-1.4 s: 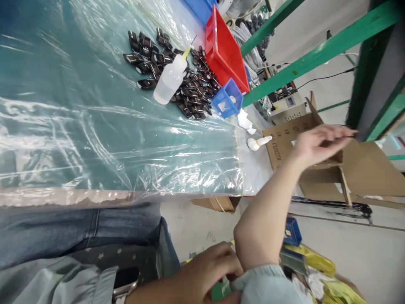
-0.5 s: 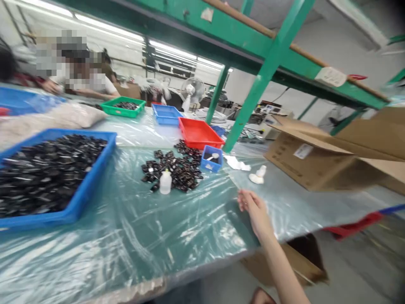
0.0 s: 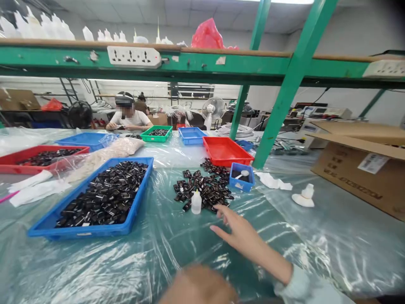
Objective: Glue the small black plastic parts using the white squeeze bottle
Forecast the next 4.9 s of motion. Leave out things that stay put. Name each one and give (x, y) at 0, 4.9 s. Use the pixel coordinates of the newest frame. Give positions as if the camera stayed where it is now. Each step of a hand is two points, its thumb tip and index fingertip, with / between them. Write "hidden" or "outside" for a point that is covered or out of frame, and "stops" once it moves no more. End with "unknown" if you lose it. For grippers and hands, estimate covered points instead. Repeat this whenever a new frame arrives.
left hand: (216, 271)/(219, 261) (181, 219)/(185, 213)

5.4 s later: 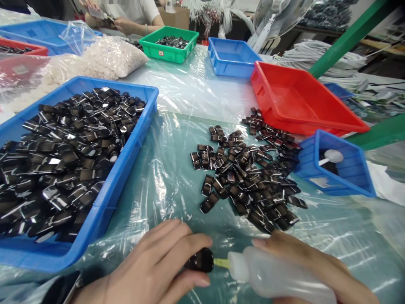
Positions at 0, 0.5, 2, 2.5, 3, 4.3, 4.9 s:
white squeeze bottle with yellow nozzle: hidden (276, 253) (231, 206) (231, 206) (231, 206) (286, 238) (280, 270)
small black plastic part: (200, 260) (187, 234) (187, 255) (191, 271) hidden hidden hidden
small black plastic part: (209, 203) (209, 203) (209, 203) (209, 203) (209, 203) (180, 220) (189, 237)
left hand: (207, 276)/(214, 246) (188, 242)/(199, 222) (180, 259)/(200, 242) (184, 278)/(207, 253) unknown

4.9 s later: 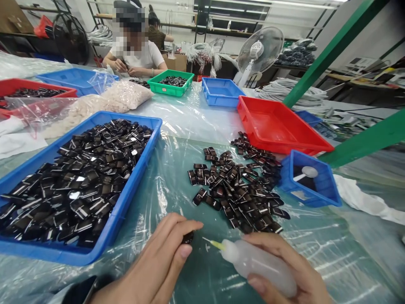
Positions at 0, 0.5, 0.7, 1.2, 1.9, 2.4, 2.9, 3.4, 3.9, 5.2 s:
white squeeze bottle with yellow nozzle: (258, 265) (256, 268) (255, 269) (254, 271) (253, 269) (255, 271) (256, 263) (257, 265) (258, 266) (219, 219)
small black plastic part: (187, 238) (192, 247) (194, 251) (197, 263) (196, 262) (196, 260) (198, 249) (199, 253) (199, 253) (192, 240)
left hand: (186, 243)/(205, 230) (193, 253)/(209, 235) (197, 257)/(212, 237) (203, 271)/(217, 250) (202, 274)/(216, 252) (202, 267)/(214, 251) (193, 254)/(208, 231) (194, 257)/(207, 240) (195, 260)/(208, 242) (187, 245)/(203, 229)

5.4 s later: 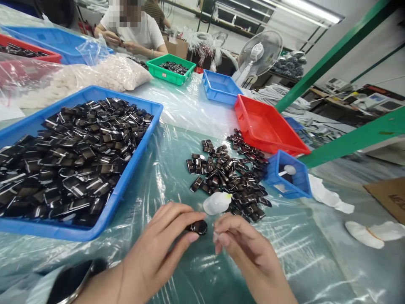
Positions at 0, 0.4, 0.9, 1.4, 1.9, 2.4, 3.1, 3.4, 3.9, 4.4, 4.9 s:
white squeeze bottle with yellow nozzle: (216, 203) (216, 203) (216, 203) (239, 202) (258, 215) (254, 236) (250, 242) (252, 242) (252, 239) (250, 238) (250, 242)
small black plastic part: (197, 227) (202, 237) (161, 174) hidden hidden hidden hidden hidden hidden hidden hidden
small black plastic part: (196, 184) (196, 184) (196, 184) (188, 196) (178, 212) (186, 210) (193, 225) (194, 230) (194, 233) (191, 230) (194, 235)
left hand: (191, 231)/(208, 221) (194, 239)/(214, 229) (152, 193)/(171, 162) (192, 191)/(209, 189) (192, 207)/(187, 222) (187, 211)/(200, 210) (188, 227)/(204, 220) (191, 233)/(205, 224) (193, 236)/(205, 227) (195, 235)/(204, 223) (198, 241)/(204, 231)
right hand: (220, 231)/(216, 235) (217, 237)/(215, 239) (232, 224)/(244, 212) (236, 202)/(241, 192) (261, 214)/(249, 194) (241, 239)/(243, 217) (244, 249)/(234, 222) (245, 253)/(237, 222) (249, 253)/(242, 221) (241, 254)/(237, 220) (242, 266)/(237, 224)

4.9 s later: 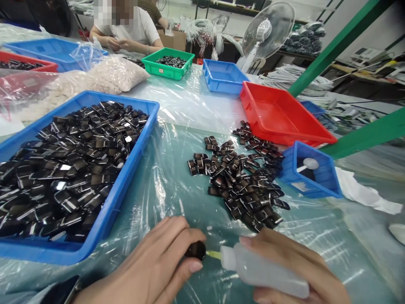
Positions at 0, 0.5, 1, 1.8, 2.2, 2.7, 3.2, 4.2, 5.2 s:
white squeeze bottle with yellow nozzle: (263, 270) (263, 269) (260, 266) (217, 208) (215, 202) (215, 202) (215, 202) (238, 206) (277, 255)
small black plastic part: (196, 250) (196, 254) (197, 256) (183, 224) (185, 229) (197, 252) (200, 263) hidden hidden
small black plastic part: (192, 167) (192, 167) (192, 167) (192, 167) (192, 167) (192, 167) (192, 167) hidden (175, 227)
left hand: (199, 262)/(206, 246) (202, 264)/(207, 249) (201, 263)/(207, 247) (181, 228)/(193, 224) (184, 235)/(198, 226) (193, 261)/(208, 258) (197, 274)/(211, 262) (183, 192)/(197, 174) (191, 224)/(185, 232)
right hand: (253, 295)/(245, 243) (254, 293)/(246, 245) (256, 283)/(242, 242) (218, 215)/(219, 194) (213, 234)/(203, 232) (220, 242)/(213, 248) (214, 273)/(215, 264) (231, 207)/(237, 194) (259, 254)/(253, 219)

